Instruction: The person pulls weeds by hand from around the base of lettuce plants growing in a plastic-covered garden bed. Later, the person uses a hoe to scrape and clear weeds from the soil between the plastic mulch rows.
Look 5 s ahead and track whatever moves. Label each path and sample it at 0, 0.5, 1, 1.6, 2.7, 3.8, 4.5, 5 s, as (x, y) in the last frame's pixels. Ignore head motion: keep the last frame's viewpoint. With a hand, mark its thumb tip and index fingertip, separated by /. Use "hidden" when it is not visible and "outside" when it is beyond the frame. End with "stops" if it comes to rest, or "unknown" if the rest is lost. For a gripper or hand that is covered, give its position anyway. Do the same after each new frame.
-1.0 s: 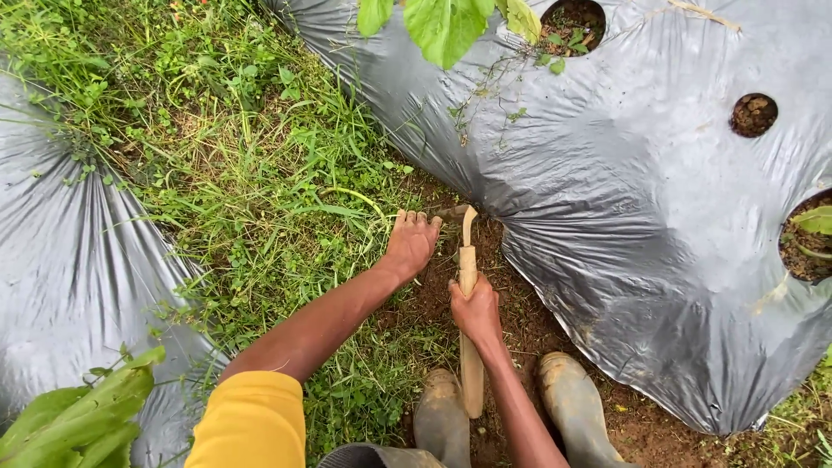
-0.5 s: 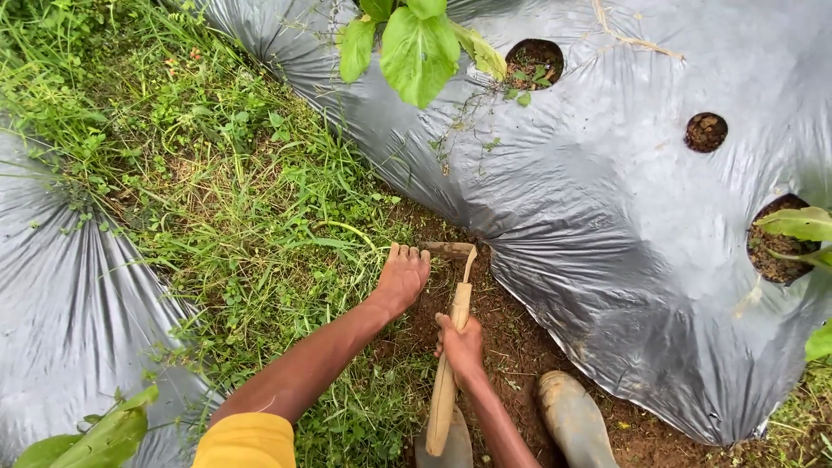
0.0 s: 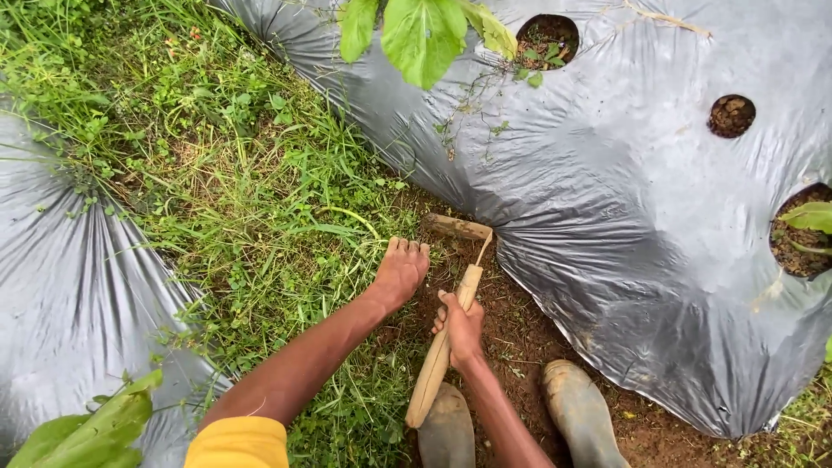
small hoe with wooden handle: (467, 286) (442, 293) (448, 306) (467, 292) (495, 303) (494, 311) (503, 299) (503, 294)
left hand: (405, 270)/(422, 254) (399, 278)/(412, 264) (419, 278)/(428, 254) (417, 289)/(424, 259) (392, 264)/(396, 263) (442, 262)/(438, 266) (446, 271)/(421, 267) (454, 237)/(442, 227)
right hand: (441, 298)/(442, 302) (422, 300)/(424, 305) (425, 317)/(435, 313) (443, 302)/(444, 303) (469, 313)/(470, 313) (477, 323)/(482, 326) (481, 306)/(482, 313) (480, 301)/(481, 305)

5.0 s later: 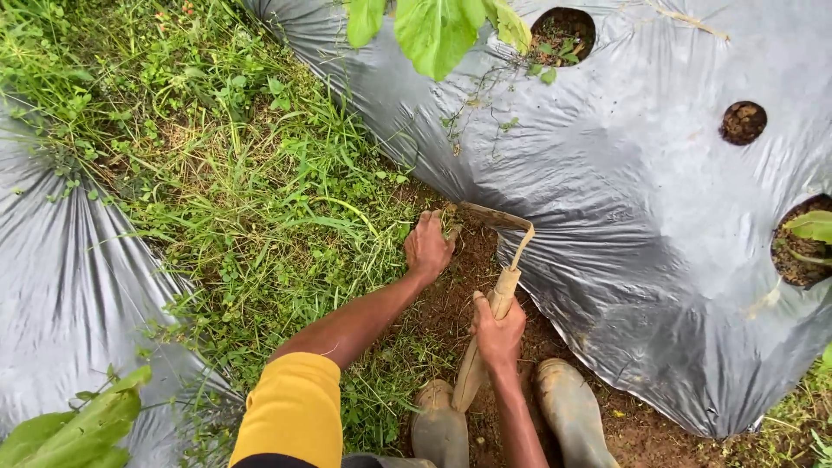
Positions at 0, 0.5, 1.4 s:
left hand: (452, 231)/(440, 220) (449, 233)/(443, 235) (445, 234)/(439, 239)

